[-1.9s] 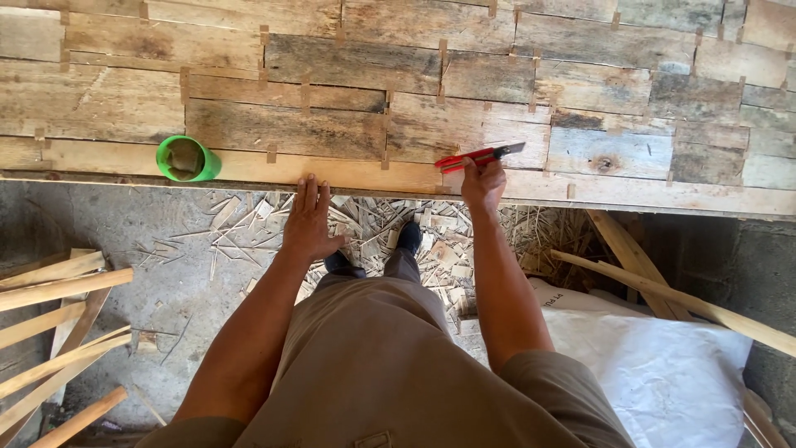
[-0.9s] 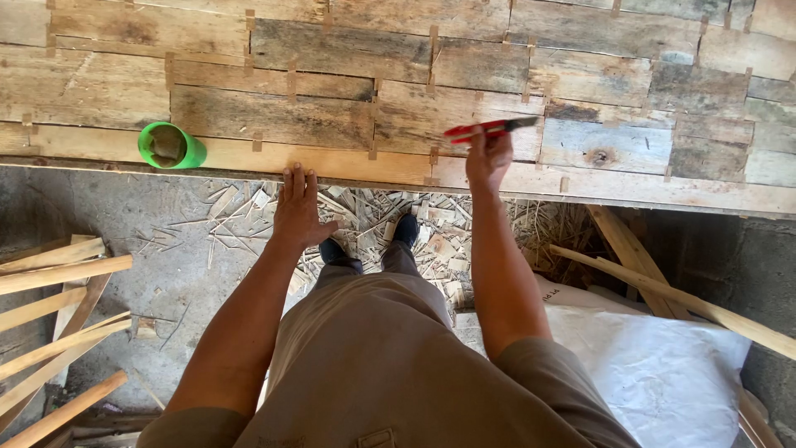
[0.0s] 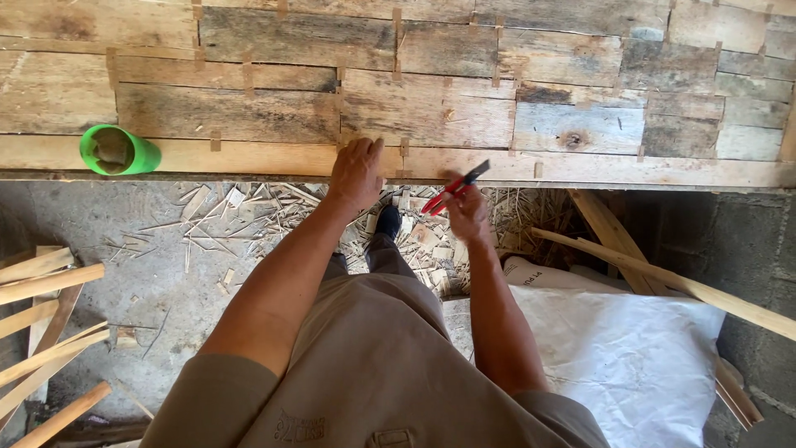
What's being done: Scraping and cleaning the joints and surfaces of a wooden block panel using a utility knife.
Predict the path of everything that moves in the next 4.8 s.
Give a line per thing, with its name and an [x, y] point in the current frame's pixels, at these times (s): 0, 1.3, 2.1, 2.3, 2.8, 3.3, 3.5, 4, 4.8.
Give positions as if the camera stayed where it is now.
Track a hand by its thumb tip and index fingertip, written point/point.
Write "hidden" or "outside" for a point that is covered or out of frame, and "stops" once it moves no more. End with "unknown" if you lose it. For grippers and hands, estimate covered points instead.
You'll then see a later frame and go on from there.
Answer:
red utility knife: [455, 188] [431, 164] [555, 148] [576, 148] [541, 152] [528, 147] [521, 144] [486, 167] [444, 123]
left hand: [380, 181]/[379, 137] [381, 218]/[382, 171] [382, 225]/[384, 170] [384, 225]/[385, 170] [389, 226]/[385, 168] [395, 226]/[387, 168] [406, 223]/[400, 170] [409, 243]/[430, 221] [392, 245]/[394, 213]
right hand: [444, 194]/[441, 188] [422, 163]/[427, 164] [543, 147]/[551, 146] [567, 142]/[575, 143] [534, 167]/[541, 164] [528, 154]/[537, 152] [529, 154]/[537, 148] [478, 181]/[481, 177] [457, 124]/[461, 125]

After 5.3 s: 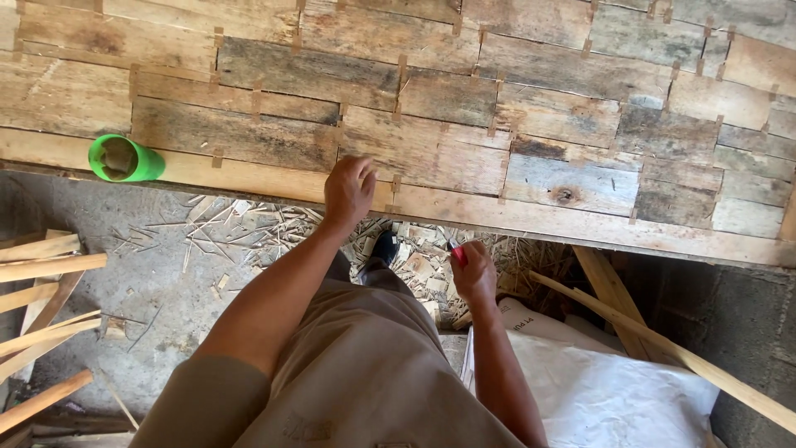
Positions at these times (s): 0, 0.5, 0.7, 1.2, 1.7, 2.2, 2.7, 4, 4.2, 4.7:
red utility knife: [455, 250] [467, 256] [461, 256] [456, 249] [452, 256] [476, 275] [479, 159] [445, 55] [443, 57] [445, 62]
left hand: [377, 172]/[371, 163] [398, 84]/[395, 80] [399, 80]/[395, 81] [383, 97]/[378, 95] [373, 93]/[378, 86] [422, 230]/[429, 225] [360, 178]/[347, 139] [337, 166]/[298, 146] stops
right hand: [453, 251]/[458, 257] [462, 261]/[467, 259] [456, 261]/[460, 258] [450, 252]/[456, 249] [445, 257]/[449, 258] [478, 261]/[467, 260] [464, 152]/[462, 149] [428, 65]/[435, 65] stops

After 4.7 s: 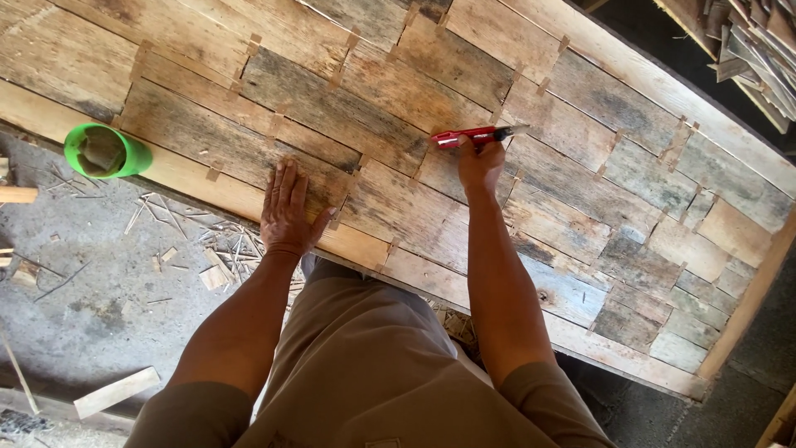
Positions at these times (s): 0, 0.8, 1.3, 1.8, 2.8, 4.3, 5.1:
red utility knife: [476, 136] [461, 162] [458, 172] [405, 132] [443, 35] [444, 12] outside
left hand: [334, 206]/[300, 172] [333, 207]/[300, 174] [335, 207]/[300, 174] [334, 208]/[300, 174] [336, 132]/[298, 102] [349, 75]/[316, 39] [348, 76]/[313, 39]
right hand: [459, 137]/[465, 140] [441, 169]/[446, 172] [443, 175]/[448, 177] [395, 136]/[403, 138] [420, 36]/[429, 37] [426, 16]/[430, 22] outside

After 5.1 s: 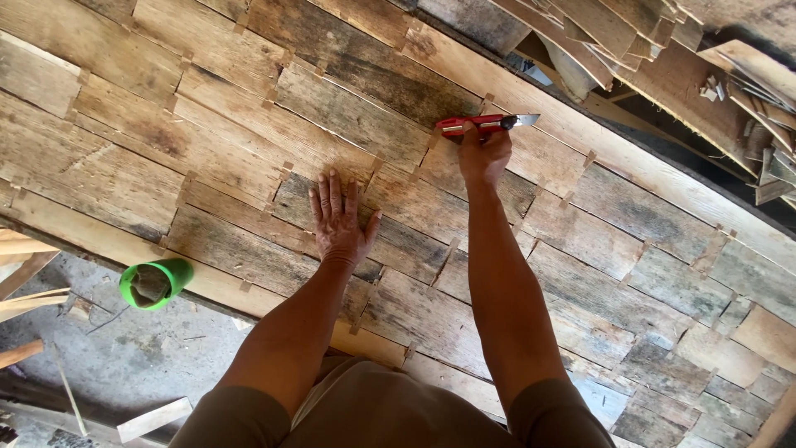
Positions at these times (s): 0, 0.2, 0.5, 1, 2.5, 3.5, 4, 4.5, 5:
red utility knife: [485, 123] [484, 124] [484, 128] [476, 134] [507, 138] [508, 146] [535, 126] [529, 107] [527, 114]
right hand: [464, 124]/[469, 125] [462, 127]/[468, 127] [464, 132]/[470, 135] [459, 139]/[466, 140] [494, 136]/[504, 141] [488, 147]/[497, 152] [515, 121]/[523, 125] [520, 102]/[528, 105] [509, 113]/[518, 117]

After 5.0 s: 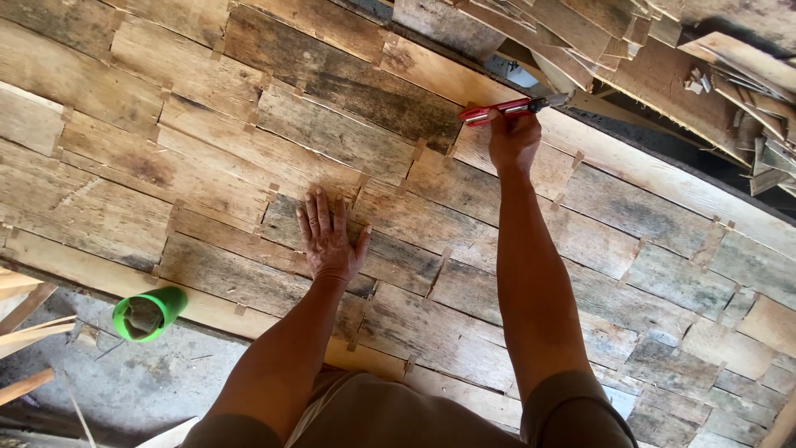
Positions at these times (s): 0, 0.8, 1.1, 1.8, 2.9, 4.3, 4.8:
red utility knife: [510, 108] [519, 140] [619, 167] [621, 162] [597, 208] [592, 179] [593, 183]
left hand: [368, 224]/[336, 191] [368, 223]/[335, 191] [367, 223]/[335, 190] [367, 226]/[334, 193] [374, 240]/[337, 196] [434, 331]/[453, 296] [430, 321]/[453, 294]
right hand: [492, 109]/[502, 112] [505, 142]/[511, 145] [605, 156]/[616, 157] [604, 158]/[612, 159] [590, 203]/[594, 206] [579, 177]/[587, 181] [573, 181]/[583, 184]

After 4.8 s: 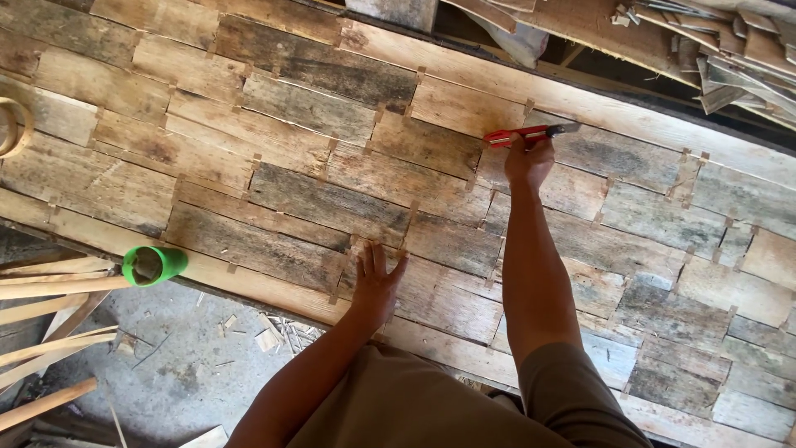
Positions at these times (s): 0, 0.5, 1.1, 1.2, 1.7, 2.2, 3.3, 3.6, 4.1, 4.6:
red utility knife: [530, 133] [523, 136] [529, 147] [521, 159] [510, 175] [497, 179] [509, 173] [505, 172] [497, 178] [517, 196]
right hand: [510, 134]/[521, 137] [503, 137]/[514, 139] [510, 146]/[522, 149] [505, 157]/[516, 160] [492, 174]/[503, 178] [485, 179]/[497, 183] [491, 172]/[504, 174] [486, 174]/[500, 178] [484, 181]/[497, 184] [496, 197]/[506, 200]

